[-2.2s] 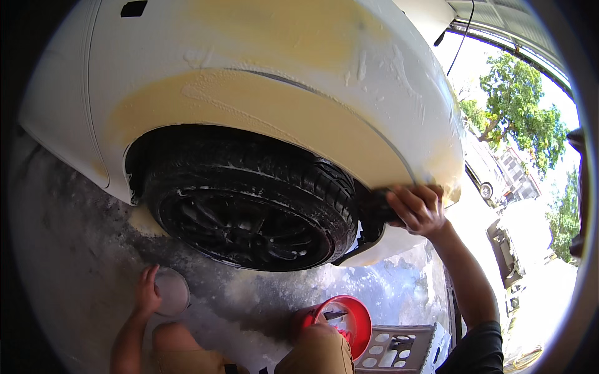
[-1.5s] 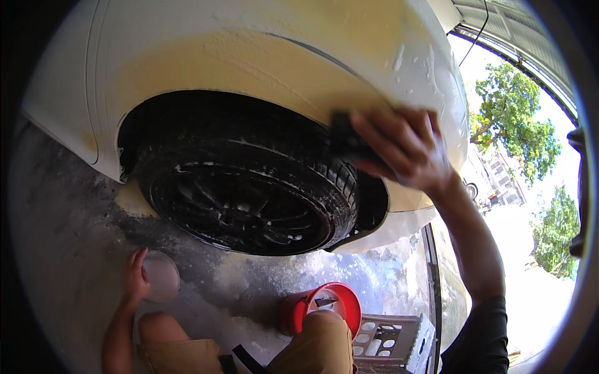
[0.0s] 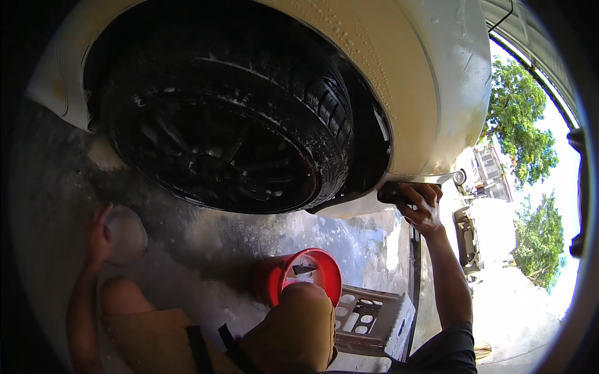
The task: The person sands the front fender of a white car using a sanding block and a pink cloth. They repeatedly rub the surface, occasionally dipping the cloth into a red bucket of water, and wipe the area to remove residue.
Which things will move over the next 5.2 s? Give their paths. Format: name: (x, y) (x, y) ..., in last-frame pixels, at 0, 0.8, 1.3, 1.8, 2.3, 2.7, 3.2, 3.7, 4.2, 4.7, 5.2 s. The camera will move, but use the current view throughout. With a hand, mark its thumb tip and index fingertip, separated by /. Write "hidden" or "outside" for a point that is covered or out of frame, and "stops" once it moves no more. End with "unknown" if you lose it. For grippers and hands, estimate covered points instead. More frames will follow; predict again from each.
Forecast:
black sanding block: (401, 193) (407, 154) (415, 160) outside outside (278, 5) (370, 61) (396, 88) (284, 0) (320, 20) (383, 63)
left hand: (101, 230)/(108, 206) (105, 232)/(106, 205) (105, 231)/(108, 206) (112, 232)/(113, 207) (120, 235)/(119, 202) (119, 236)/(126, 203) (118, 234)/(126, 205) (120, 234)/(128, 204) (121, 232)/(130, 205) stops
right hand: (395, 185)/(398, 194) (396, 170)/(397, 168) (411, 178)/(413, 183) (235, 8)/outside (200, 3)/outside (259, 58)/(211, 10) (337, 85)/(315, 8) (347, 105)/(342, 37) (268, 45)/outside (305, 48)/outside (328, 71)/(314, 6)

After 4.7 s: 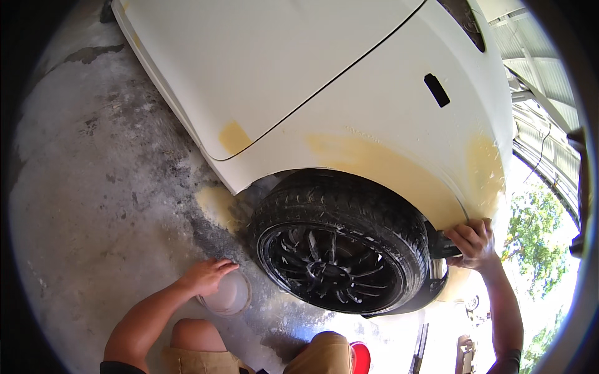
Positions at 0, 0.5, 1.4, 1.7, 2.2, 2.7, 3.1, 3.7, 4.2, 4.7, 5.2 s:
black sanding block: (447, 241) (458, 259) (364, 166) (396, 177) (425, 202) (393, 176) (395, 163) (341, 126) (337, 122) (344, 123) (346, 135)
left hand: (216, 282)/(236, 266) (217, 280)/(235, 265) (219, 278)/(236, 264) (221, 279)/(238, 265) (222, 278)/(239, 265) stops
right hand: (434, 245)/(431, 219) (435, 254)/(446, 229) (377, 197)/(358, 164) (396, 212)/(375, 180) (416, 223)/(402, 189) (388, 200)/(365, 163) (374, 170)/(366, 137) (314, 139)/(318, 113) (307, 143)/(298, 121) (321, 144)/(308, 125) (318, 155)/(308, 138)

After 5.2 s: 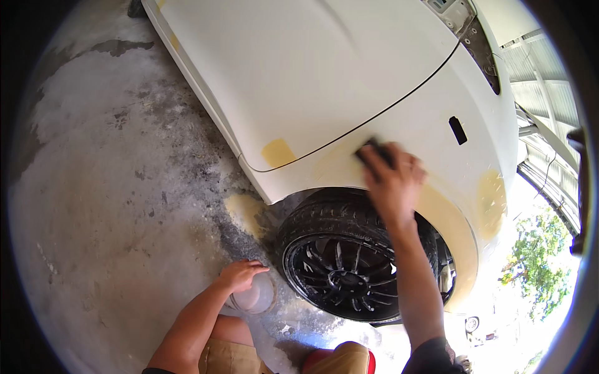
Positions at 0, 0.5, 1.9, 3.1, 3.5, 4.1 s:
black sanding block: (379, 161) (363, 170) (429, 215) (324, 175) (454, 257) (326, 163)
right hand: (354, 176)/(347, 161) (374, 182)/(368, 165) (423, 235)/(414, 225) (350, 196)/(334, 188) (448, 278)/(445, 267) (336, 183)/(322, 173)

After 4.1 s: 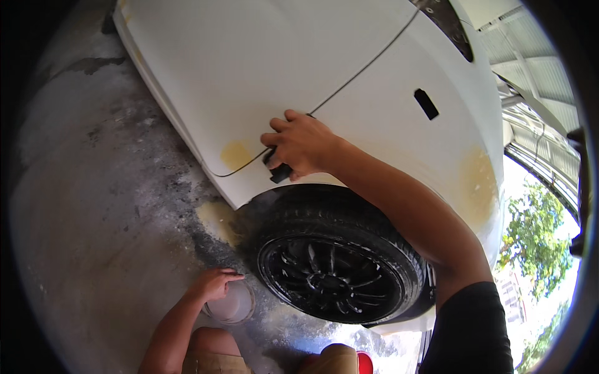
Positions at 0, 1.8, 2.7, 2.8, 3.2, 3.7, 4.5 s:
black sanding block: (283, 159) (422, 228) (443, 302) (445, 297) (450, 278) (431, 317) (441, 305)
left hand: (225, 285)/(242, 276) (213, 284)/(231, 276) (206, 280)/(225, 271) stops
right hand: (295, 180)/(279, 171) (419, 251)/(410, 238) (431, 305)/(433, 298) (430, 304)/(431, 299) (434, 297)/(437, 287) (423, 318)/(419, 315) (432, 308)/(431, 308)

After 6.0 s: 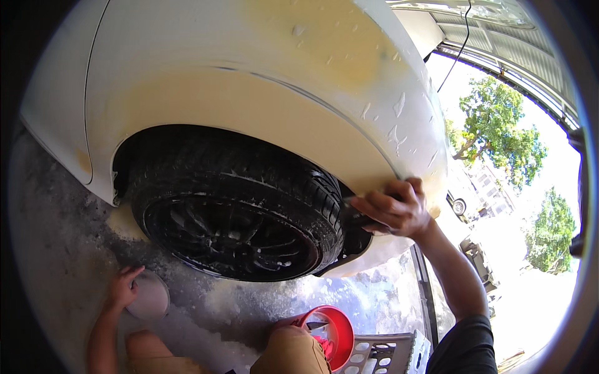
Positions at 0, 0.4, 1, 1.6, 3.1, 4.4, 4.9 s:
black sanding block: (370, 209) (353, 177) (352, 189) (193, 115) (400, 237) (345, 288) (367, 343)
left hand: (132, 285)/(140, 268) (140, 286)/(147, 269) (132, 284)/(139, 269) (143, 284)/(150, 266) (136, 287)/(146, 266) (252, 306)/(260, 284) (381, 335)/(376, 318)
right hand: (367, 226)/(355, 202) (348, 200)/(335, 159) (358, 206)/(338, 173) (210, 129)/(173, 111) (386, 236)/(415, 218) (362, 271)/(341, 273) (384, 337)/(368, 326)

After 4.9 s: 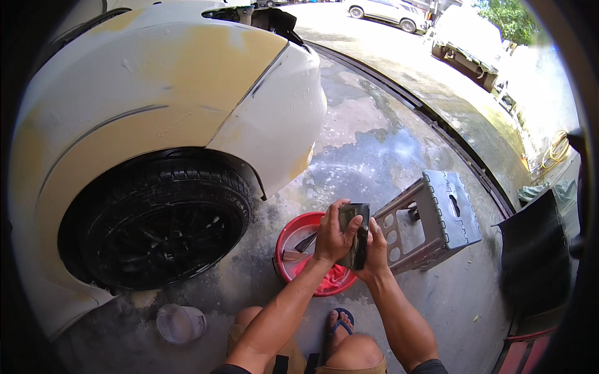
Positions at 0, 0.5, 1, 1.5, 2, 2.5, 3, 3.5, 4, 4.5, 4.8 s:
black sanding block: (354, 236) (359, 237) (359, 265) (319, 268) (240, 267) (110, 245) hidden (57, 113) (46, 139) hidden (18, 204)
pink cloth: (324, 276) (318, 264) (339, 242) (364, 226) (364, 215) (20, 159) hidden hidden hidden hidden hidden
left hand: (361, 218)/(345, 200) (343, 266)/(334, 245) (338, 233)/(337, 244) (371, 221)/(351, 220) (366, 216)/(353, 211) unknown
right hand: (371, 216)/(343, 215) (354, 226)/(356, 225) (332, 253)/(331, 258) (356, 247)/(349, 253) (369, 239)/(354, 239) (97, 225)/(135, 238) (21, 157)/(36, 172) (47, 114)/(65, 109) (39, 130)/(60, 139) unknown

